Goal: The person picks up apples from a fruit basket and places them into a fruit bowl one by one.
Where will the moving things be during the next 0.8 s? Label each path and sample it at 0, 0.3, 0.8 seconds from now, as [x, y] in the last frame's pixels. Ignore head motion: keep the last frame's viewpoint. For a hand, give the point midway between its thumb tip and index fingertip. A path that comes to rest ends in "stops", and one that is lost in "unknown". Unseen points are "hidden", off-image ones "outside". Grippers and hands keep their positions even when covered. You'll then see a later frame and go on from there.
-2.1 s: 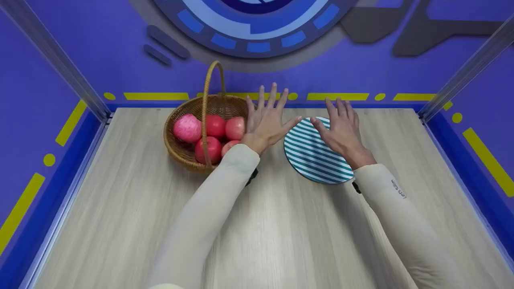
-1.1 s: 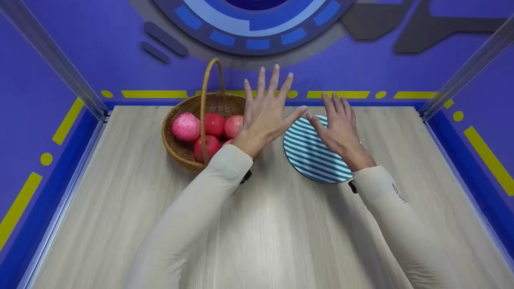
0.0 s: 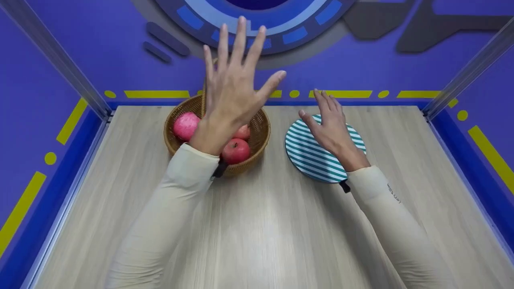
left hand: [276, 55] [250, 51] [213, 53]
right hand: [310, 104] [305, 105] [296, 106]

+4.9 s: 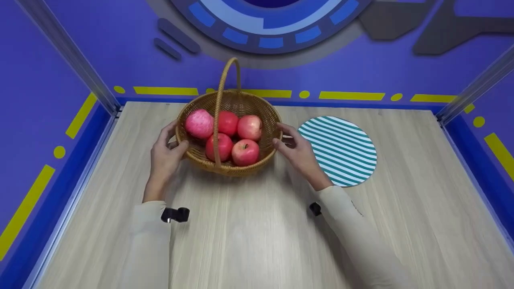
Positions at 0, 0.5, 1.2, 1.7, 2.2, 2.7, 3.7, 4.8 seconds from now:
wicker basket with handle: [229, 131] [233, 131] [240, 130] [245, 131] stops
left hand: [187, 134] [191, 134] [199, 132] [205, 131] [209, 130] [206, 127] [207, 131] [207, 134]
right hand: [277, 135] [282, 135] [290, 136] [295, 137] [299, 137] [298, 141] [302, 122] [276, 125]

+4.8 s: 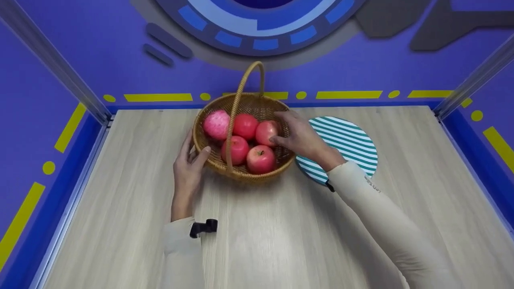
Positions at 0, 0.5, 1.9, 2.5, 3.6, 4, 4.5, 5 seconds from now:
pinkish-red apple: [267, 133] [268, 132] [267, 132] [269, 129] [293, 117] [310, 113] [326, 115] [332, 119]
right hand: [275, 129] [270, 133] [269, 133] [271, 130] [298, 117] [317, 113] [334, 113] [340, 117]

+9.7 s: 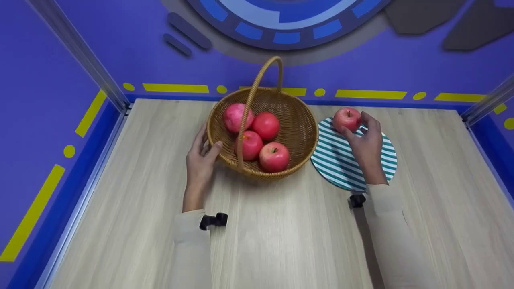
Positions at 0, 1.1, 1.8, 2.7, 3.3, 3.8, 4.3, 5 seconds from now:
right hand: [354, 124] [331, 124] [307, 133] [294, 141] [284, 147] [277, 156] [275, 162] [277, 155]

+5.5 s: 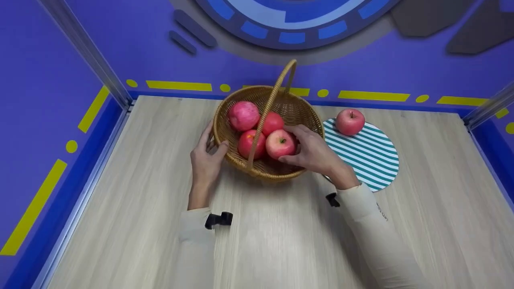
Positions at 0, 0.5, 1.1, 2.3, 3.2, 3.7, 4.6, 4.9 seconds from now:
pinkish-red apple: [281, 144] [287, 138] [298, 138] [319, 129] [344, 124] [346, 126] [340, 136] [339, 139]
right hand: [283, 147] [292, 141] [304, 140] [324, 132] [349, 127] [350, 127] [345, 137] [343, 139]

